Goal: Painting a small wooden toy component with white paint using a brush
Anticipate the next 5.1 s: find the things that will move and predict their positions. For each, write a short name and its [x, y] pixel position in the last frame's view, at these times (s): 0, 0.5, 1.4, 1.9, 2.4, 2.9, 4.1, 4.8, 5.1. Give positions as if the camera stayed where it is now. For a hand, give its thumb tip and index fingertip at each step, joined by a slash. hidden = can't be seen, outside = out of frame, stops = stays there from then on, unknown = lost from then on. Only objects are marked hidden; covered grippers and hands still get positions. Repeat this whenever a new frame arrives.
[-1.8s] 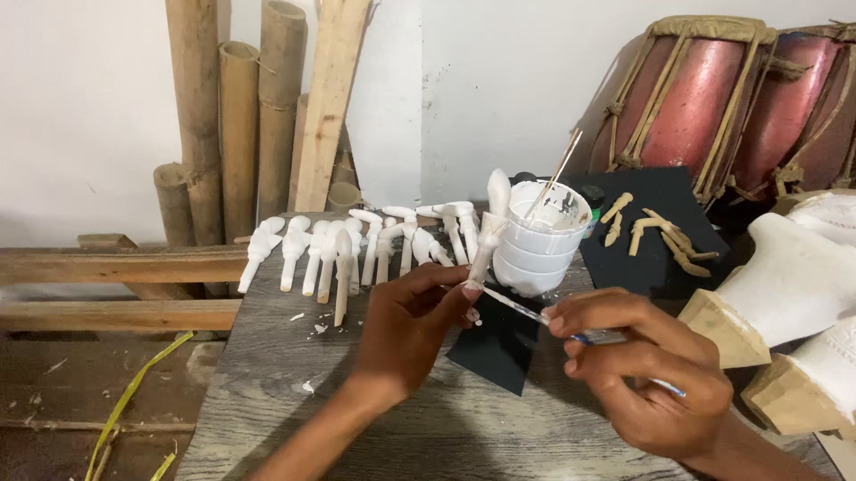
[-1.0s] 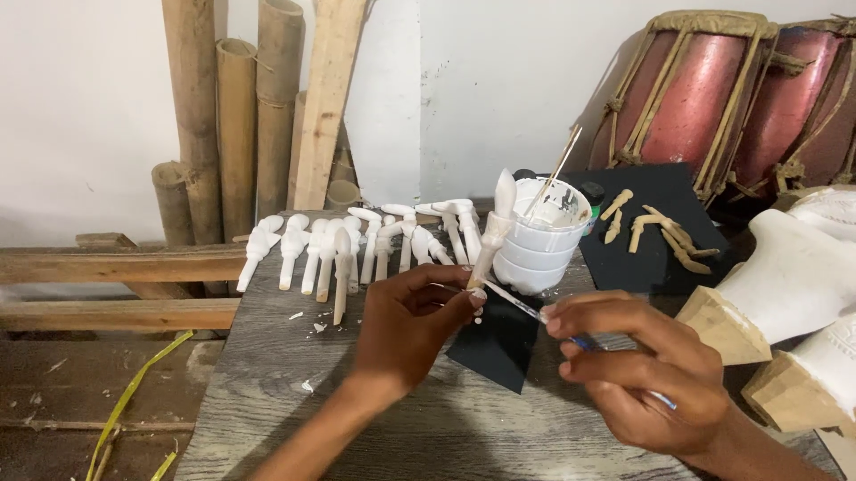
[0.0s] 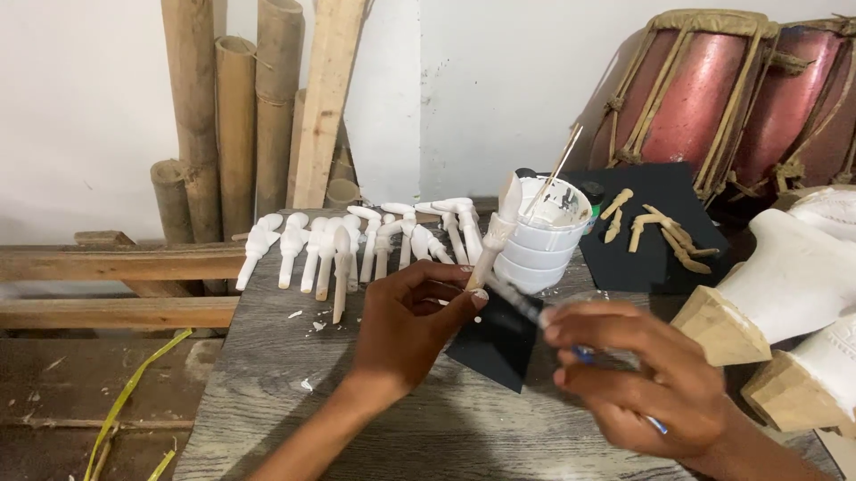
blue-handled paintbrush: [564, 339] [586, 328] [579, 329] [552, 348] [577, 326] [558, 344] [574, 330] [568, 332] [580, 322]
left hand: [483, 300]/[473, 281] [484, 300]/[476, 282] [481, 298]/[470, 282] [481, 295]/[469, 282] [481, 296]/[467, 282] [480, 297]/[468, 281] [481, 299]/[467, 283] [477, 296]/[456, 282] [480, 297]/[455, 287]
right hand: [563, 368]/[564, 370] [582, 346]/[576, 356] [579, 357]/[566, 356] [549, 376]/[554, 385] [578, 347]/[574, 357] [557, 364]/[554, 378] [567, 366]/[560, 354] [570, 357]/[558, 362] [583, 342]/[570, 356]

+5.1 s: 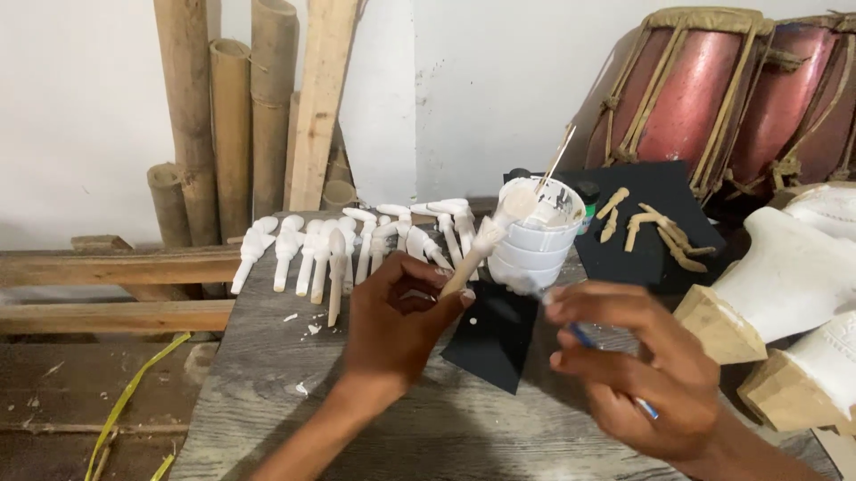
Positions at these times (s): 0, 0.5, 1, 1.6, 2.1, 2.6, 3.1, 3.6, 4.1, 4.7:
blue-handled paintbrush: [568, 323] [540, 343] [550, 336] [567, 322] [533, 344] [555, 327] [533, 349] [550, 323] [544, 325] [540, 344]
right hand: [571, 343]/[558, 357] [542, 372]/[541, 385] [552, 359]/[543, 368] [562, 336]/[550, 347] [533, 372]/[530, 381] [554, 350]/[550, 362] [536, 373]/[531, 380] [557, 346]/[539, 357] [550, 351]/[533, 364] [539, 367]/[537, 378]

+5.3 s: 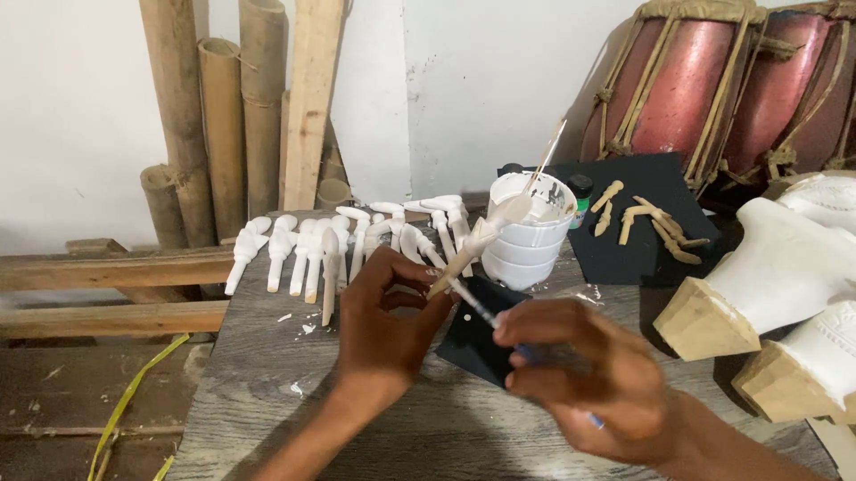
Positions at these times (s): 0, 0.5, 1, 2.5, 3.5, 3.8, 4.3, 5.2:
blue-handled paintbrush: [516, 346] [567, 311] [524, 349] [535, 337] [558, 326] [546, 332] [569, 308] [561, 314]
left hand: [449, 291]/[432, 288] [454, 293]/[430, 287] [450, 292]/[435, 286] [453, 290]/[428, 284] [449, 277]/[443, 273] [450, 280]/[440, 280] stops
right hand: [518, 374]/[511, 382] [561, 328]/[551, 334] [505, 384]/[512, 376] [519, 370]/[525, 367] [558, 346]/[548, 356] [547, 354]/[537, 364] [579, 328]/[558, 338] [546, 335]/[540, 335]

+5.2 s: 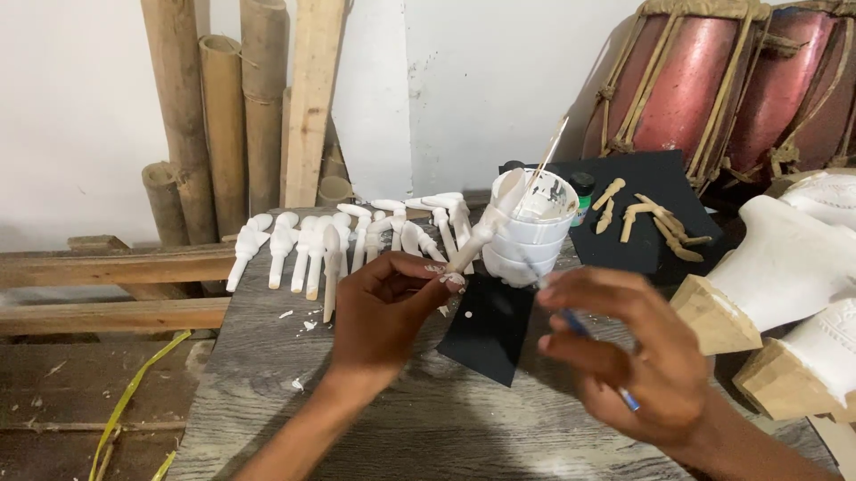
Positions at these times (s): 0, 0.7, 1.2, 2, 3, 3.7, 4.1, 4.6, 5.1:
carved wooden puppet arm: [488, 226] [492, 223] [485, 218] [491, 223] [494, 219] [469, 201] [448, 189] [439, 181] [423, 180]
blue-handled paintbrush: [563, 311] [559, 311] [547, 322] [554, 330] [562, 328] [623, 245] [566, 175] [539, 180] [583, 134]
left hand: [456, 282]/[443, 278] [451, 275]/[442, 278] [444, 272]/[433, 272] [452, 280]/[443, 273] [462, 288]/[449, 270] [440, 264]/[432, 259] [426, 256]/[416, 250] [416, 254]/[412, 246] [414, 254]/[413, 246]
right hand: [547, 332]/[542, 332] [567, 335]/[549, 342] [562, 351]/[537, 360] [556, 352]/[544, 361] [564, 343]/[561, 360] [632, 247]/[632, 265] [562, 198]/[556, 182] [534, 212]/[530, 206] [586, 126]/[596, 119]

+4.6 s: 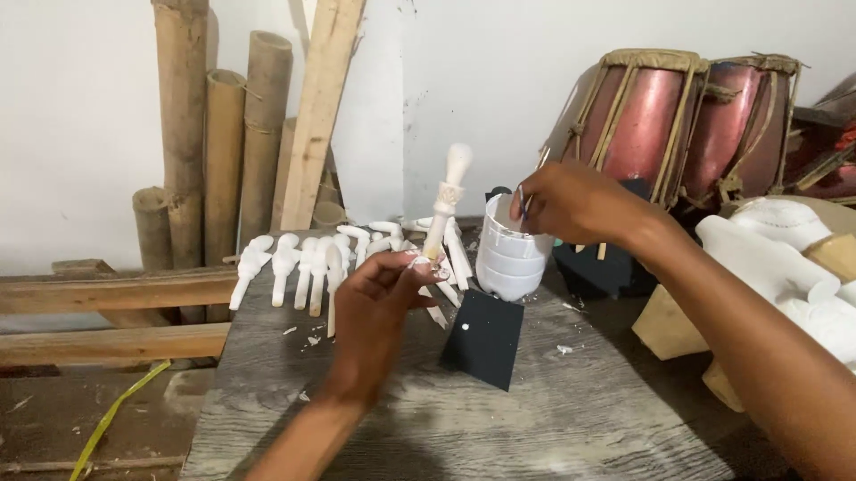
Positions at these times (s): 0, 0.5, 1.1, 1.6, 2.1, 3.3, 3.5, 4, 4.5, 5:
carved wooden puppet arm: [445, 202] [432, 201] [452, 213] [475, 226] stops
blue-handled paintbrush: [527, 203] [566, 163] [610, 200] [549, 300] [546, 310] [545, 314] [547, 318] [521, 330] [534, 325] [533, 321]
left hand: [427, 265]/[421, 260] [425, 266]/[422, 259] [427, 269]/[427, 272] [440, 279]/[443, 280] stops
right hand: [524, 231]/[520, 226] [568, 157]/[576, 151] [619, 201]/[648, 203] [542, 310]/[555, 319] [545, 320]/[545, 334] [542, 326]/[538, 336] [544, 333]/[536, 339] [521, 351]/[524, 359] [534, 345]/[530, 351] [528, 337]/[526, 351]

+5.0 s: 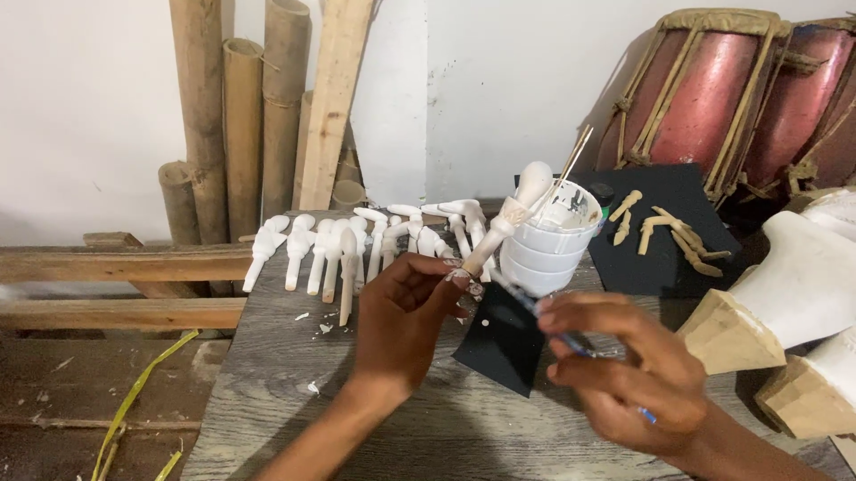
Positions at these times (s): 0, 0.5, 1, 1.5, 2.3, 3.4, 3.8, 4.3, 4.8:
blue-handled paintbrush: [562, 334] [567, 331] [565, 336] [560, 341] [582, 320] [536, 339] [551, 340] [561, 340] [550, 345]
right hand: [555, 352]/[551, 368] [563, 349]/[560, 364] [560, 358]/[557, 367] [551, 367]/[545, 371] [576, 341]/[576, 351] [541, 368]/[541, 377] [558, 369]/[544, 374] [603, 387]/[548, 371] [550, 375]/[547, 377]

